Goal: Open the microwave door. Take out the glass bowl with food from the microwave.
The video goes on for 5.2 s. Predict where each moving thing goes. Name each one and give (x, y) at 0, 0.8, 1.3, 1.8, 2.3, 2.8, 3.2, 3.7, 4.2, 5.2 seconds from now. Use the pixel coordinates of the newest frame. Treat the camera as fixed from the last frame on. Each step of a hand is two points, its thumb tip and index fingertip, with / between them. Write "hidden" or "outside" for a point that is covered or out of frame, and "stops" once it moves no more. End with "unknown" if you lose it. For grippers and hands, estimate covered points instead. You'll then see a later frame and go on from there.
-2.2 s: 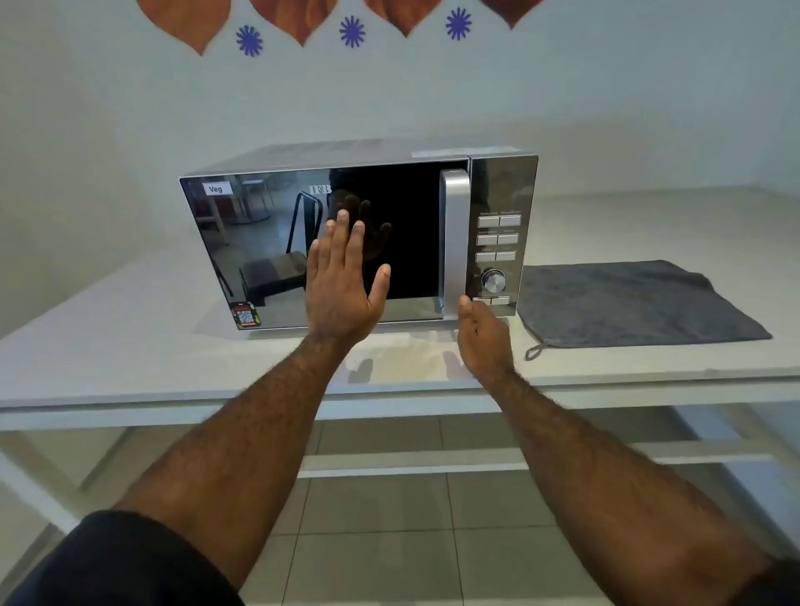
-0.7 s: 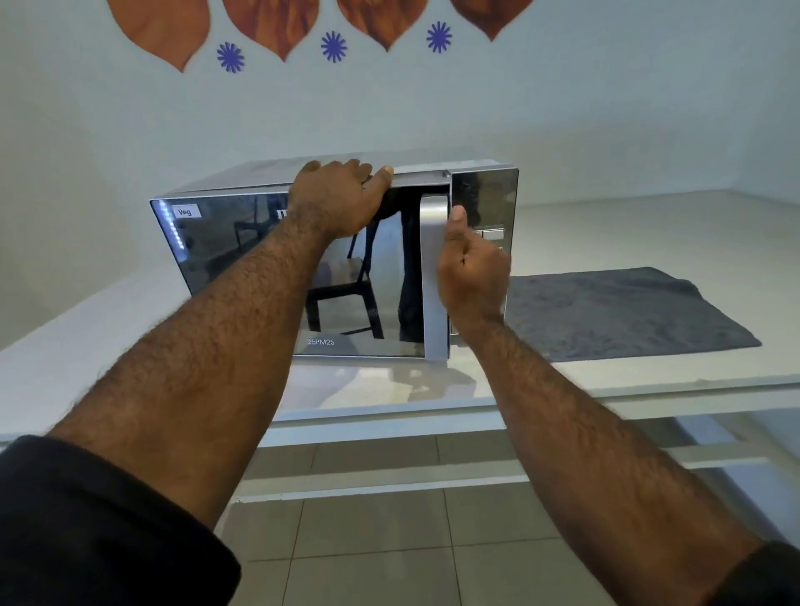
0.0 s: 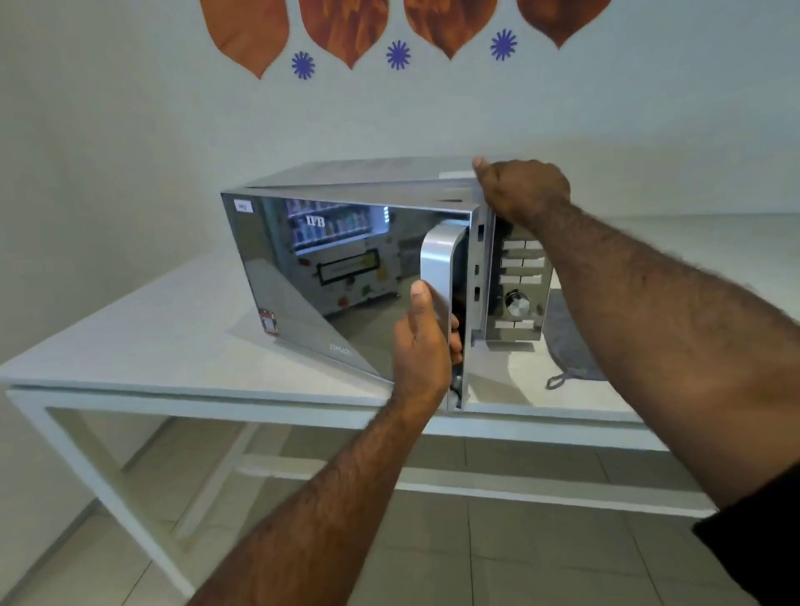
microwave door: (344, 290) (292, 364) (202, 374) (167, 353) (133, 341) stops
left hand: (417, 285)/(460, 323) (320, 284)/(233, 222) (207, 281)/(144, 291) (214, 280)/(124, 274) (180, 241)/(105, 235) (148, 197)/(82, 176) (257, 220)/(248, 207) (326, 240)/(340, 257) (339, 230)/(359, 242) (326, 215)/(358, 228)
right hand: (479, 157)/(499, 178) (475, 164)/(508, 187) (476, 163)/(512, 190) (478, 161)/(505, 182) (478, 163)/(500, 196) (477, 157)/(493, 171) (458, 169)/(457, 189) (410, 240)/(404, 247) (411, 231)/(404, 247) (407, 213)/(392, 231)

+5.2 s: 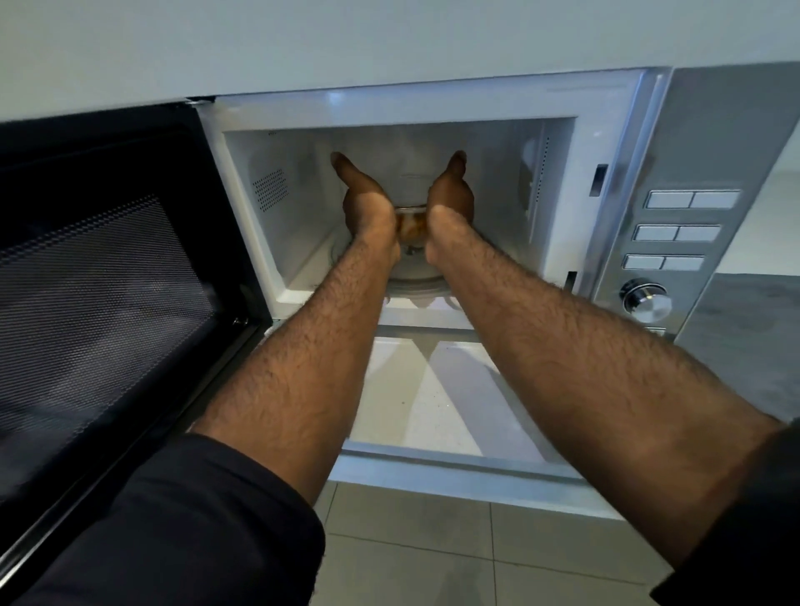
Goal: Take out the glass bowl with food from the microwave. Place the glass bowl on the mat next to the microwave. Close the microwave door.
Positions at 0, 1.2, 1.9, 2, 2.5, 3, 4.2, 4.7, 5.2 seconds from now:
microwave door: (98, 325) (98, 325) (98, 325) (98, 325) (98, 325) (98, 325) (98, 325) outside (105, 381)
glass bowl with orange food: (412, 221) (742, 388) outside outside outside outside stops
left hand: (334, 151)/(381, 174) (584, 320)/(618, 306) outside outside (797, 243)/outside (799, 236)/(778, 266) (294, 6)/outside (64, 107)/outside (137, 217)/(61, 179)
right hand: (460, 149)/(430, 180) outside/(722, 307) outside outside outside outside (595, 18)/outside (561, 52)/(578, 71) (561, 49)/(579, 66)

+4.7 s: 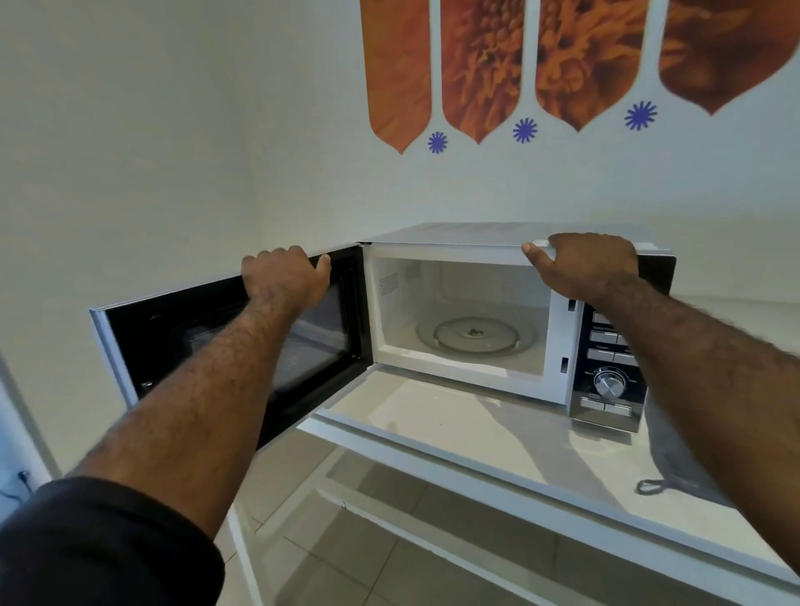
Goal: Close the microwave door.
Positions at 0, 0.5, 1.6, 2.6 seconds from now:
microwave door: (260, 347) (293, 371) (444, 341) (450, 316)
left hand: (326, 258)/(290, 267) (339, 297)/(316, 280) (457, 251)/(443, 242) (487, 238)/(477, 245)
right hand: (529, 243)/(558, 244) (525, 244)/(558, 242) (609, 187)/(595, 213) (557, 274)/(547, 306)

